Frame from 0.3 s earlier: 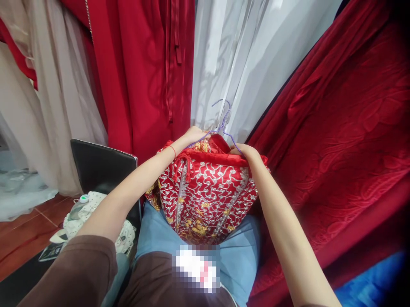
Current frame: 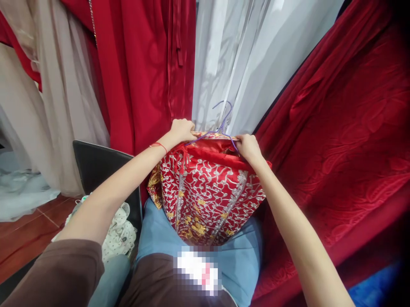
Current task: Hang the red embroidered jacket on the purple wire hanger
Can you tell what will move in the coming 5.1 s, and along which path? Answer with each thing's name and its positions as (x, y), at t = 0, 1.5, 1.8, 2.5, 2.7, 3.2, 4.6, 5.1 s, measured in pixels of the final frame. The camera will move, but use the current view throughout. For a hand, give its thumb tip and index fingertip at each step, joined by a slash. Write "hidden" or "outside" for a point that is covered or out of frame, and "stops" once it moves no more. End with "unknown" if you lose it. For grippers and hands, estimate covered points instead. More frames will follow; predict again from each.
red embroidered jacket: (208, 143) (201, 143) (201, 145) (200, 147) (173, 138) (162, 159) (183, 169) (192, 167)
left hand: (195, 137)/(191, 132) (173, 133)/(166, 127) (178, 145)/(174, 143) unknown
right hand: (237, 141)/(232, 141) (231, 141)/(227, 145) (231, 142)/(228, 146) (232, 142)/(228, 146) (233, 142)/(229, 146) (234, 142)/(230, 146) (249, 161)/(250, 159) (265, 160)/(263, 164)

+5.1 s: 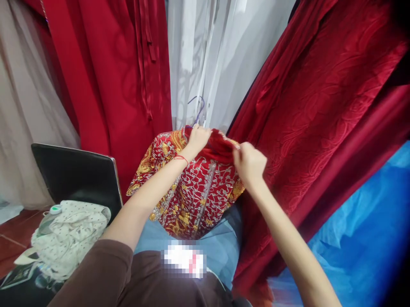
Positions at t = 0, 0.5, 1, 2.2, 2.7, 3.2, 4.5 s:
red embroidered jacket: (173, 162) (175, 171) (177, 168) (181, 179) (182, 179) (181, 178) (178, 174)
left hand: (211, 131)/(207, 133) (211, 139)/(206, 136) (210, 142)/(204, 138) (207, 138)/(204, 136) (206, 137)/(204, 135) (207, 137)/(205, 135) (185, 133)/(176, 138)
right hand: (235, 149)/(235, 153) (247, 178)/(246, 177) (265, 175)/(263, 170) (225, 199)/(223, 195) (217, 209)/(220, 208) unknown

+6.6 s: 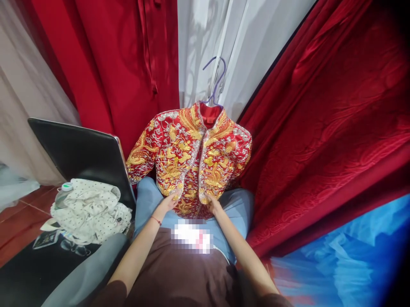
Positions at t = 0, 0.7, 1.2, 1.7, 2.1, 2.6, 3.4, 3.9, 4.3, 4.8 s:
left hand: (179, 193)/(179, 192) (188, 198)/(187, 196) (187, 197)/(187, 194) (186, 197)/(186, 194) (187, 198)/(187, 194) (189, 197)/(188, 197) (186, 195)/(183, 197) (187, 197)/(186, 197) stops
right hand: (204, 192)/(206, 193) (191, 198)/(192, 195) (192, 194)/(195, 198) (189, 198)/(191, 196) (189, 199)/(190, 195) (190, 198)/(191, 195) (189, 200)/(190, 192) (190, 199)/(191, 192) (191, 197)/(193, 191) (189, 199)/(191, 194)

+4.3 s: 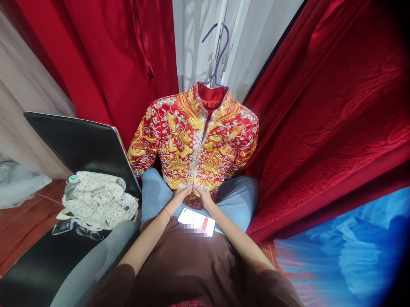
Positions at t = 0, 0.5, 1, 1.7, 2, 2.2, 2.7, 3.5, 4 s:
right hand: (195, 186)/(197, 180) (193, 188)/(195, 183) (194, 185)/(196, 190) (193, 191)/(198, 195) (191, 187)/(194, 192) (192, 188)/(195, 193) (194, 187)/(195, 190) (196, 178)/(195, 180) (194, 178)/(193, 180)

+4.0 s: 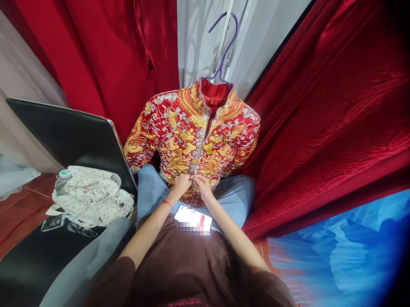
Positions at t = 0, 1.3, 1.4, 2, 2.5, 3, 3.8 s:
red embroidered jacket: (195, 138) (197, 142) (197, 143) (197, 145) (197, 146) (198, 152) (197, 149)
left hand: (191, 178)/(191, 180) (198, 146)/(198, 144) (199, 145)/(198, 144) (189, 116)/(187, 114) (152, 130)/(151, 132) (137, 132)/(133, 132) (193, 97)/(183, 101)
right hand: (193, 175)/(191, 178) (206, 122)/(201, 128) (207, 118)/(203, 124) (208, 120)/(212, 133) (238, 144)/(248, 139) (265, 138)/(272, 142) (228, 110)/(237, 108)

